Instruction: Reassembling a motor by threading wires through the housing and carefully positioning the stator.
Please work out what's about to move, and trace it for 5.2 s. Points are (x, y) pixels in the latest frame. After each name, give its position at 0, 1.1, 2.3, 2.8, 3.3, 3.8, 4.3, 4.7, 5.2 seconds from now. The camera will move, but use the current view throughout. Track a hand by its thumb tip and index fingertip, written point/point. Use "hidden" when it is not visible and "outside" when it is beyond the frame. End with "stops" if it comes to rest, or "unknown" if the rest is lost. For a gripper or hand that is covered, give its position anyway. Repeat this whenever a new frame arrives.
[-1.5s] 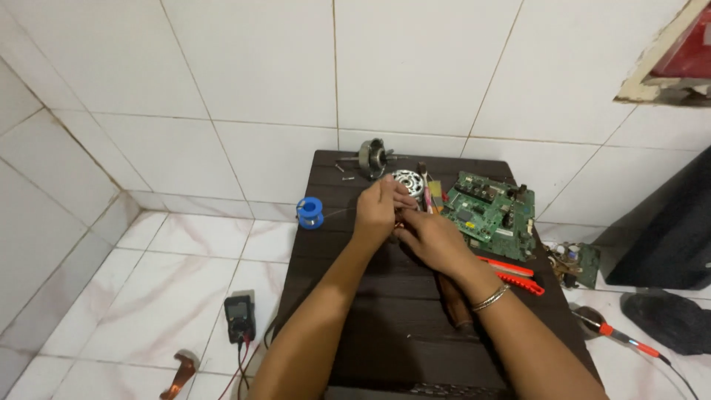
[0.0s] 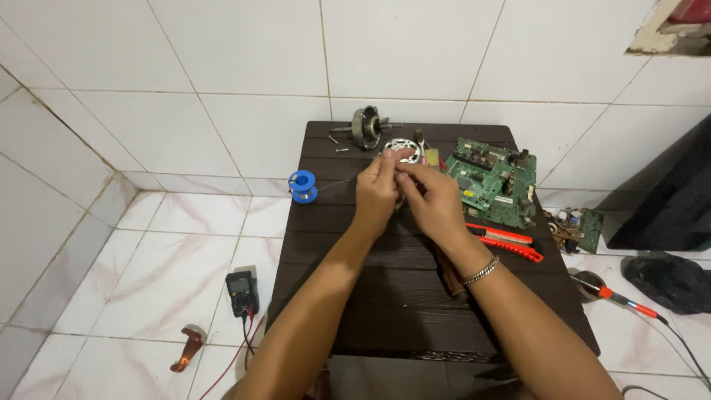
copper-wound motor stator: (398, 197) (401, 192) (390, 192) stops
left hand: (389, 154)/(413, 154) (404, 158)/(401, 183) (381, 159)/(385, 173) (375, 155)/(376, 171) (373, 157)/(373, 171) (365, 155)/(368, 168) (373, 156)/(370, 169) (379, 160)/(373, 172) (379, 161)/(373, 176)
right hand: (400, 178)/(394, 169) (429, 164)/(427, 163) (402, 193)/(402, 198) (421, 180)/(417, 182) (417, 181)/(414, 184) (384, 219)/(387, 194) (393, 219)/(396, 193) stops

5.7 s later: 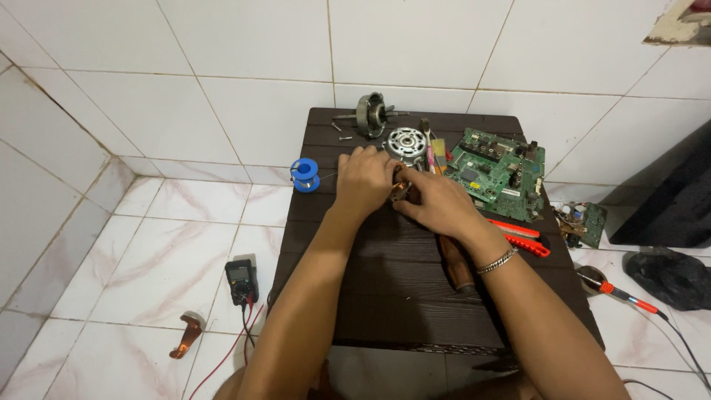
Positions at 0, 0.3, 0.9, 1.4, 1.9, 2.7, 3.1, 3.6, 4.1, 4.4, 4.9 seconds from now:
left hand: (397, 155)/(385, 164) (398, 155)/(384, 166) (402, 149)/(387, 157) (394, 146)/(383, 157) (401, 163)/(392, 160) (393, 181)/(387, 172) (395, 165)/(391, 166) (394, 171)/(399, 171) (380, 165)/(384, 159) (371, 143)/(365, 139) (370, 128)/(366, 115)
right hand: (401, 206)/(402, 181) (408, 204)/(421, 187) (430, 177)/(424, 182) (457, 143)/(459, 154) (421, 186)/(423, 184) (414, 188)/(419, 191) (415, 188)/(418, 190) (416, 187)/(418, 190) (415, 185)/(419, 189) (416, 188)/(418, 194) (435, 196)/(434, 203)

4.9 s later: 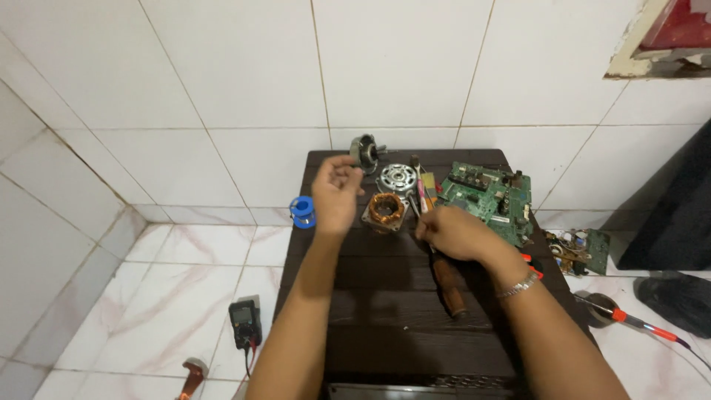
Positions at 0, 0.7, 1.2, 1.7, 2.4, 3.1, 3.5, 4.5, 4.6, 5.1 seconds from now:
copper-wound motor stator: (384, 211) (390, 213) (391, 214) (396, 214) (397, 214) (393, 212) (394, 198) (406, 220) (406, 217) (409, 215)
left hand: (359, 172)/(355, 161) (380, 240)/(392, 191) (391, 240)/(393, 195) (411, 226)/(403, 214) (410, 230)/(403, 201) (407, 236)/(396, 219) (413, 226)/(386, 172) (419, 221)/(414, 214) (409, 206)/(408, 206) (416, 190)/(419, 203)
right hand: (422, 230)/(422, 236) (534, 309)/(521, 313) unknown

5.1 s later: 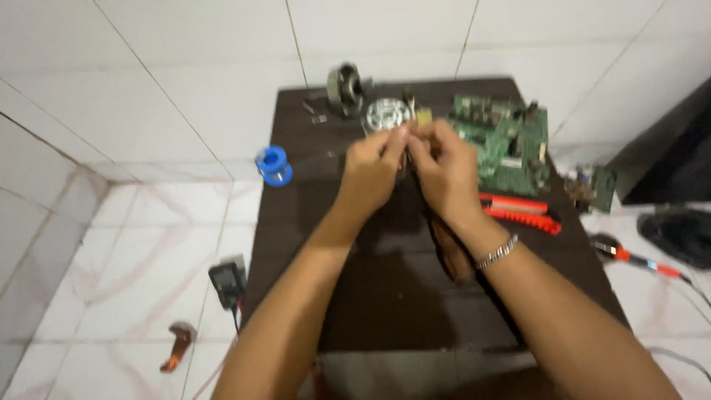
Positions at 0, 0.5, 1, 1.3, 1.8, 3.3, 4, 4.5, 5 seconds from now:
copper-wound motor stator: (401, 164) (397, 188) (394, 208) (399, 200) (407, 187) (410, 176) stops
left hand: (409, 131)/(414, 148) (392, 142)/(409, 130) (385, 142)/(406, 145) (391, 141)/(410, 138) (407, 141)/(397, 118) (354, 107)/(373, 133) (391, 123)/(399, 145) (396, 123)/(416, 138) (341, 114)/(364, 136)
right hand: (406, 141)/(411, 138) (395, 175)/(393, 173) (398, 172)/(389, 165) (396, 169)/(396, 169) (398, 156)/(401, 167) (406, 164)/(405, 168) (438, 126)/(435, 121) (407, 147)/(397, 138) (433, 152)/(432, 152)

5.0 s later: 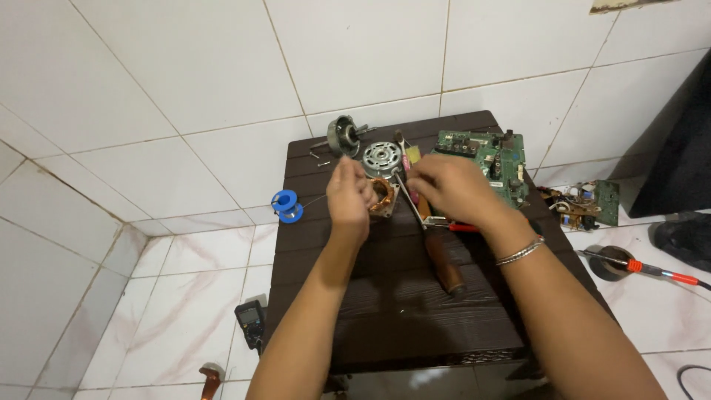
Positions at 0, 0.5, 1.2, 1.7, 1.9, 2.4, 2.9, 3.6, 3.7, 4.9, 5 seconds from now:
left hand: (339, 159)/(359, 174) (369, 164)/(382, 193) (370, 162)/(385, 177) (381, 174)/(378, 185) (387, 186)/(384, 191) (366, 190)/(366, 194) (371, 199)/(369, 201) (368, 200)/(370, 206) (369, 201)/(370, 206) (377, 202)/(378, 205) (377, 203)/(380, 206)
right hand: (415, 182)/(415, 182) (424, 160)/(423, 156) (391, 187)/(392, 188) (397, 192)/(403, 192) (398, 188)/(401, 190) (404, 184)/(406, 184) (402, 187)/(405, 187) (401, 184)/(404, 188) (402, 183)/(404, 188) (406, 208)/(408, 208) (405, 216)/(408, 218)

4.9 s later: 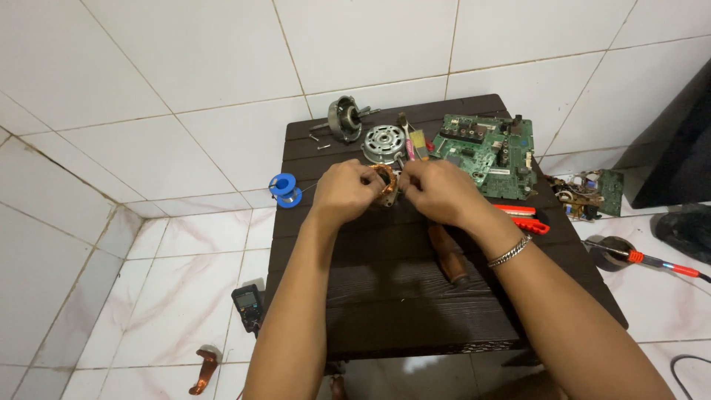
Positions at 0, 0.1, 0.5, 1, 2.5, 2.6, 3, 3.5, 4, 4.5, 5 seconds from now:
copper-wound motor stator: (384, 184) (383, 185) (382, 186) (378, 184) (381, 200) (380, 198) (384, 197) (383, 194) (385, 194) (384, 193) (395, 190)
left hand: (377, 185)/(378, 188) (377, 186)/(380, 188) (381, 187)/(381, 188) (363, 157)/(364, 161) (383, 186)/(382, 176) (382, 188)/(382, 180) (380, 187)/(382, 181) (384, 189)/(382, 176) (385, 217)/(388, 185) (384, 217)/(387, 200) (410, 196)/(397, 195)
right hand: (408, 190)/(410, 191) (407, 199)/(409, 201) (398, 196)/(405, 200) (443, 137)/(440, 148) unknown

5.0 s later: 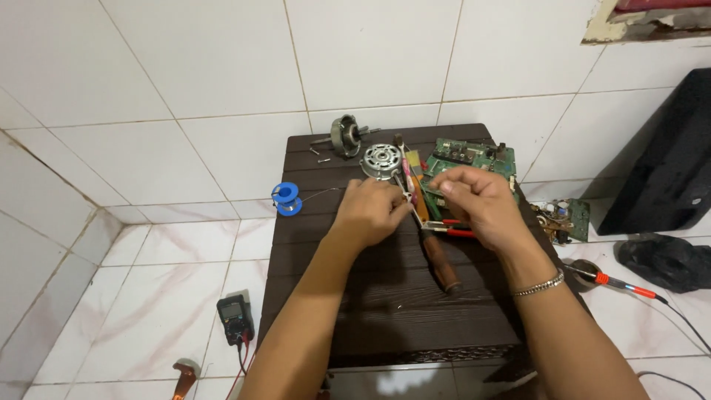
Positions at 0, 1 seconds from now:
left hand: (410, 209)/(398, 209) (388, 167)/(394, 168)
right hand: (443, 185)/(433, 181) (399, 200)/(399, 205)

